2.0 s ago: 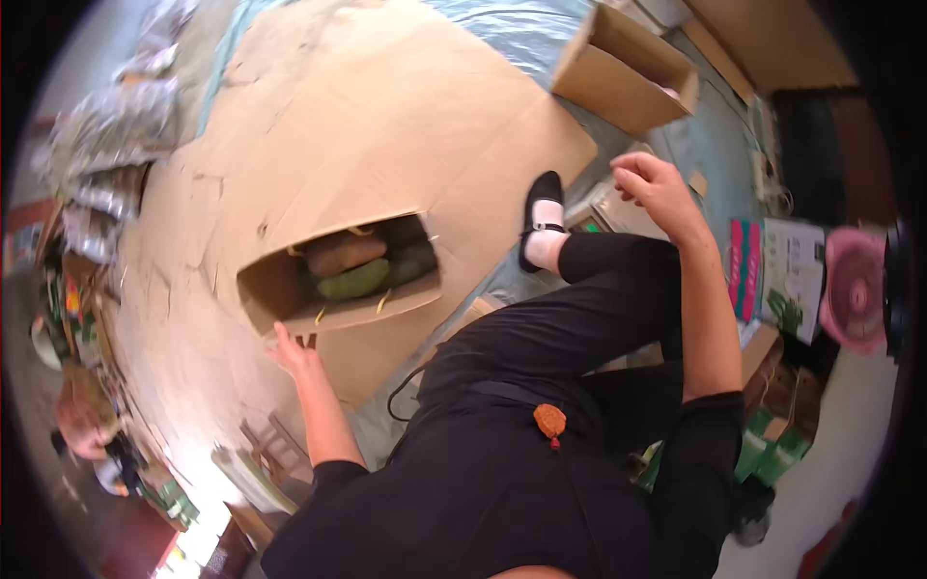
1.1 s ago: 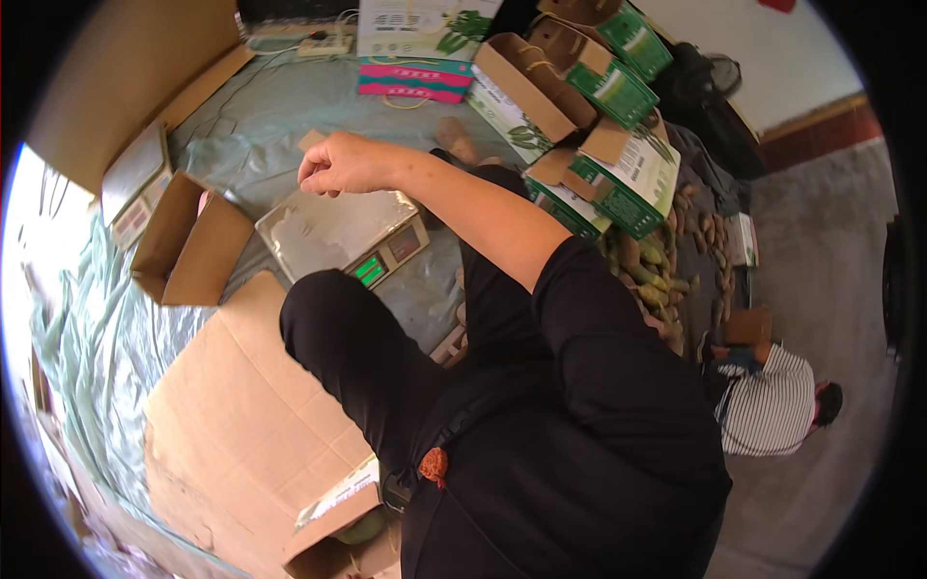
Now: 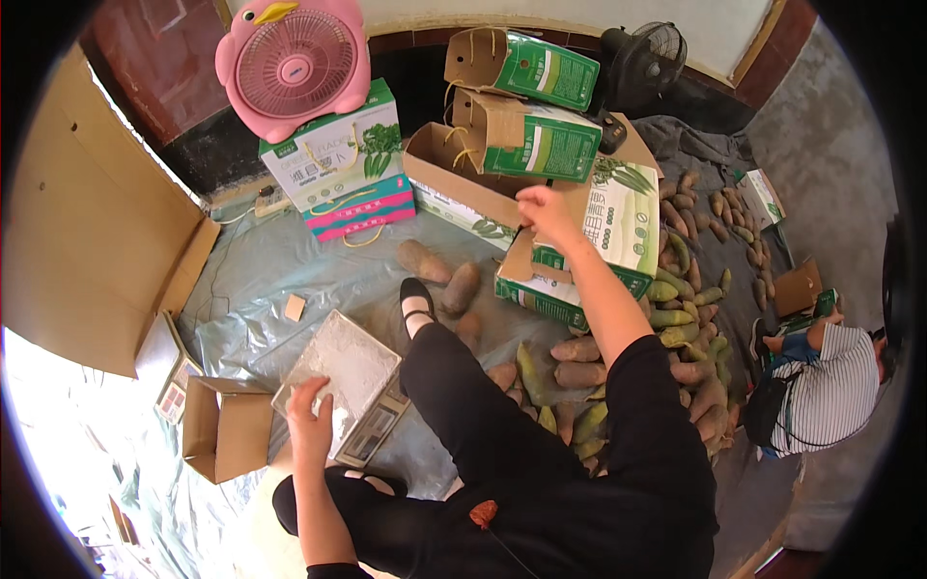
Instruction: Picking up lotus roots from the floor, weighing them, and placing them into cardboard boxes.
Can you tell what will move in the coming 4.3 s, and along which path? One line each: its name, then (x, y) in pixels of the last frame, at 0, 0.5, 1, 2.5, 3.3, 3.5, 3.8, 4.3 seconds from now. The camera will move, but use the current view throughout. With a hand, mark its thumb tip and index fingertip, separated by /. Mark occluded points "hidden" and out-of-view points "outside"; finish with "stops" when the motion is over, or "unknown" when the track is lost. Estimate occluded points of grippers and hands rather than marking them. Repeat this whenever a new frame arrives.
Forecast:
open green cardboard box with rope handles: (524, 67) (522, 64) (519, 68) (279, 353) (312, 376) (312, 376) (312, 376) (303, 382)
left hand: (328, 401)/(326, 384) (330, 404)/(327, 390) (337, 405)/(333, 391) (293, 439)/(290, 435) (290, 420)/(262, 399) (308, 425)/(282, 400) (328, 430)/(311, 402) (323, 438)/(312, 418)
right hand: (519, 206)/(516, 199) (515, 79)/(529, 72) (506, 71)/(525, 71) (327, 251)/(337, 256) (403, 306)/(400, 289) (476, 312)/(474, 300) (571, 374)/(571, 365) (589, 461)/(590, 457)

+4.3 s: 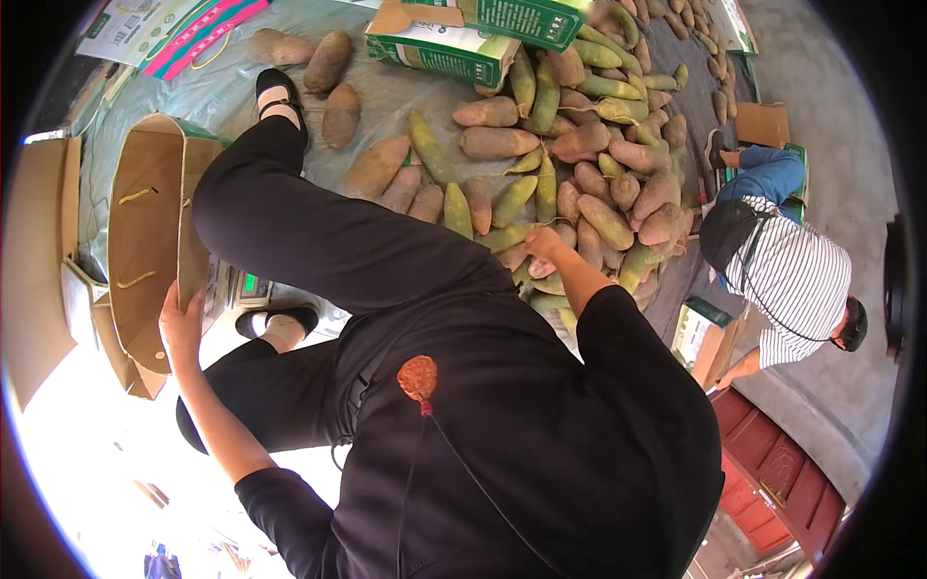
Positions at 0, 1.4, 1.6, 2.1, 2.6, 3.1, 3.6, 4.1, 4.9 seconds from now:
long brown root: (604, 220) (597, 180) (583, 155) outside (164, 243) hidden hidden hidden hidden
left hand: (196, 294)/(182, 275) (209, 267)/(200, 258) (209, 264)/(201, 255) (217, 268)/(211, 263) (210, 285)/(212, 266) (210, 282)/(202, 272) (208, 281)/(201, 273) (201, 288)/(196, 281) (208, 283)/(200, 275)
right hand: (523, 252)/(523, 246) (591, 195)/(606, 170) (577, 154)/(601, 132) outside (175, 239)/(152, 245) (160, 240)/(139, 225) (490, 143)/(491, 140) (587, 154)/(603, 143) (579, 159)/(607, 142)

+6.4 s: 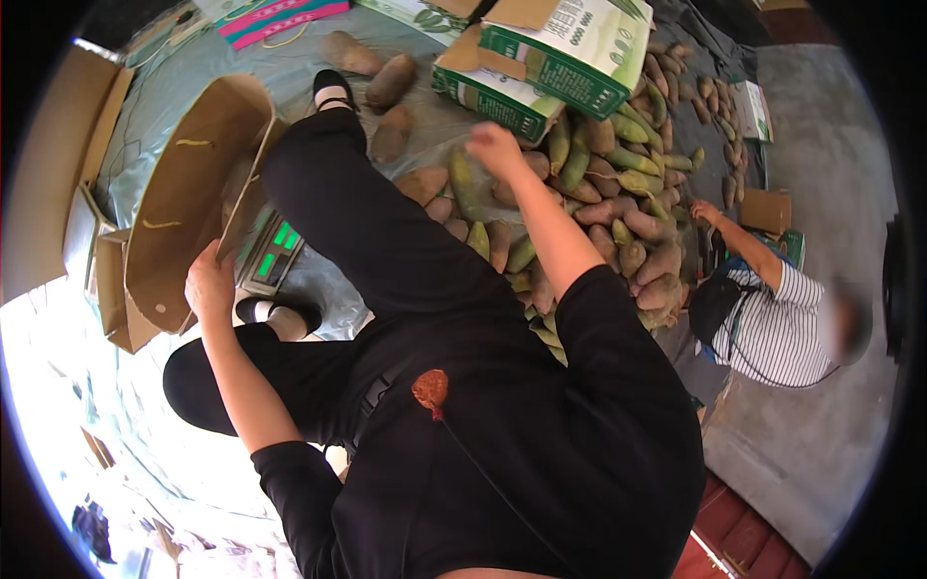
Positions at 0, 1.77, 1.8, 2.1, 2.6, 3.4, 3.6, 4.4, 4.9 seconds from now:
tapered brown root: hidden (588, 200) (584, 191) (472, 58) (202, 195) hidden hidden (221, 233) (221, 233)
reddish brown root: hidden hidden hidden hidden hidden hidden hidden (617, 268) (577, 235)
left hand: (230, 254)/(222, 243) (232, 264)/(230, 247) (231, 264)/(231, 247) (237, 259)/(237, 245) (236, 255)/(241, 240) (226, 260)/(217, 249) (226, 257)/(219, 249) (238, 249)/(235, 240) (228, 274)/(208, 253)
right hand: (466, 147)/(473, 131) (590, 216)/(591, 187) (583, 205)/(584, 173) (466, 88)/(468, 28) (184, 220)/(147, 215) (491, 213)/(489, 204) (539, 234)/(537, 231) (627, 252)/(624, 259) (564, 240)/(578, 237)

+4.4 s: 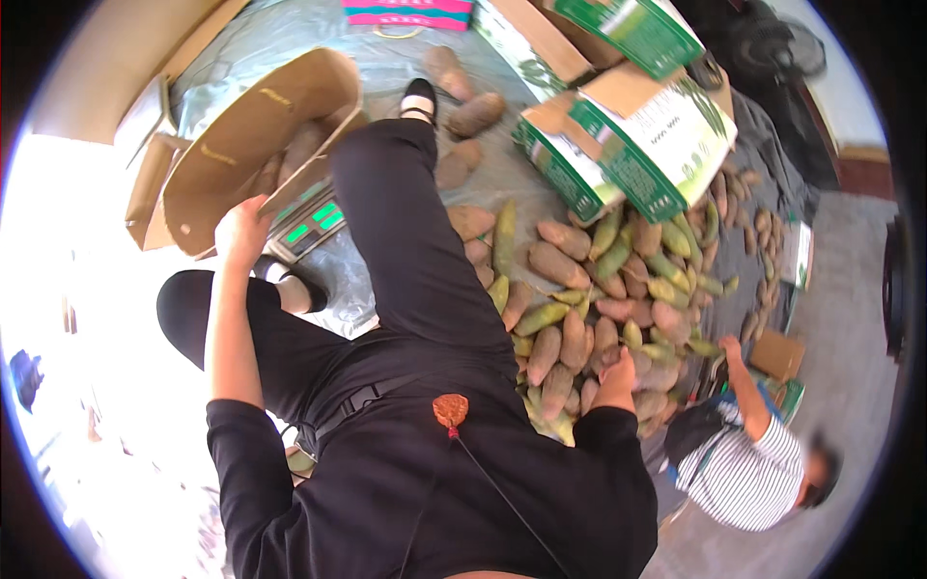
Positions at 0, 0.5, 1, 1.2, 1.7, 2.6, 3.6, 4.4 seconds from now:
open green cardboard box with rope handles: (264, 149) (240, 163) stops
reddish brown root: (610, 358) (582, 315) (513, 112) (402, 74) (237, 185) stops
short oval brown root: hidden hidden hidden hidden hidden hidden (567, 319) (466, 84)
left hand: (267, 215)/(267, 206) (250, 234)/(239, 208) (234, 250)/(235, 245) (236, 253)/(240, 245) (236, 253)/(242, 245) (230, 238)/(224, 229) (232, 246)/(230, 238) (234, 251)/(239, 244)
right hand: (624, 345)/(619, 350) (569, 316)/(583, 317) (491, 154)/(502, 106) (379, 111)/(377, 57) (249, 149)/(228, 121) (525, 327)/(527, 327) (555, 330)/(577, 325) (447, 116)/(463, 66)

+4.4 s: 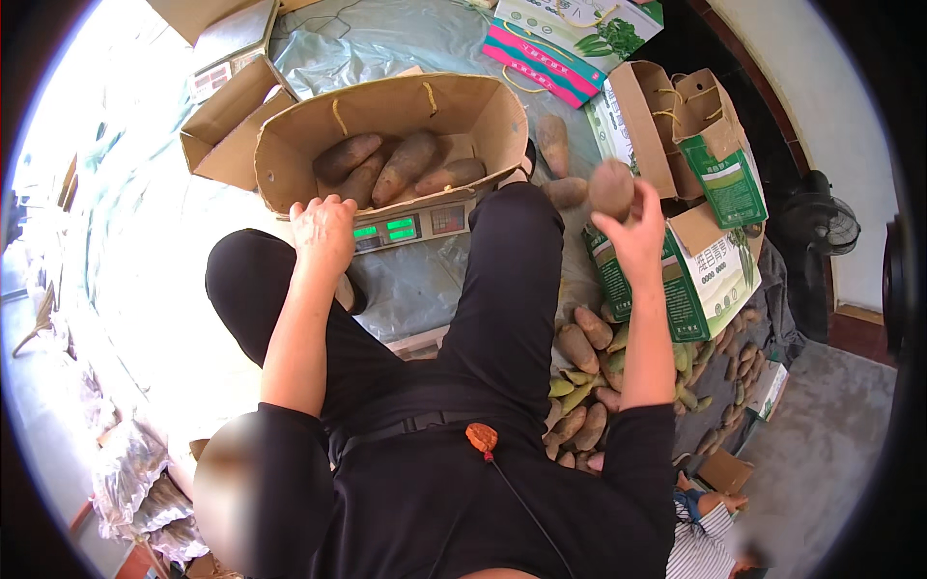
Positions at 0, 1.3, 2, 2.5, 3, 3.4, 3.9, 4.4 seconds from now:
short oval brown root: (611, 190) (455, 135) stops
brown root with cut end: (543, 420) (543, 420) (541, 413) (549, 412) (606, 256) (434, 127) (319, 181) (319, 181)
left hand: (339, 223)/(346, 219) (340, 214)/(338, 202) (329, 215)/(329, 202) (343, 228)/(348, 222) (344, 228)/(352, 222) (373, 223)/(380, 203) (352, 219)/(367, 205) (354, 211)/(365, 190)
right hand: (601, 217)/(630, 184) (565, 377)/(570, 373) (526, 423)/(553, 424) (543, 421)/(546, 419) (597, 282)/(617, 250) (464, 155)/(455, 105) (430, 129)/(426, 93) (580, 320)/(589, 308)

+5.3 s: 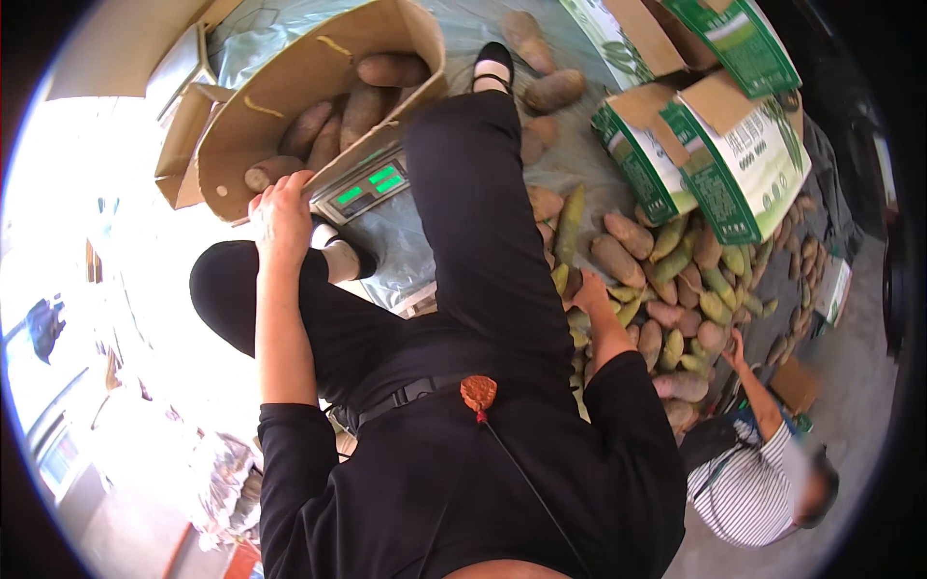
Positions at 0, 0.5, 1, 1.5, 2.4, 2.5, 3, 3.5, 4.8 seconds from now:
open green cardboard box with rope handles: (319, 107) (315, 110) (311, 112) (305, 118) (317, 110) (313, 111) (305, 117) (317, 122) (298, 135)
pointed brown root: (574, 284) (588, 301) (643, 155) (346, 74) (328, 114) stops
long green root: (595, 318) (595, 318) (595, 318) (595, 318) (595, 318) (595, 318) (569, 310) (573, 277) (323, 132)
left hand: (304, 193)/(309, 174) (302, 192)/(312, 177) (308, 196)/(316, 183) (309, 194)/(316, 183) (310, 187)/(306, 163) (305, 190)/(301, 162) (293, 199)/(292, 173) (306, 188)/(305, 167) (278, 175)/(269, 163)
right hand: (571, 301)/(581, 269) (571, 308)/(590, 292) (647, 180)/(676, 149) (337, 90)/(328, 34) (597, 276)/(599, 270) (582, 300)/(586, 297) (546, 292)/(557, 283) (564, 270)/(580, 255) (362, 81)/(342, 35)

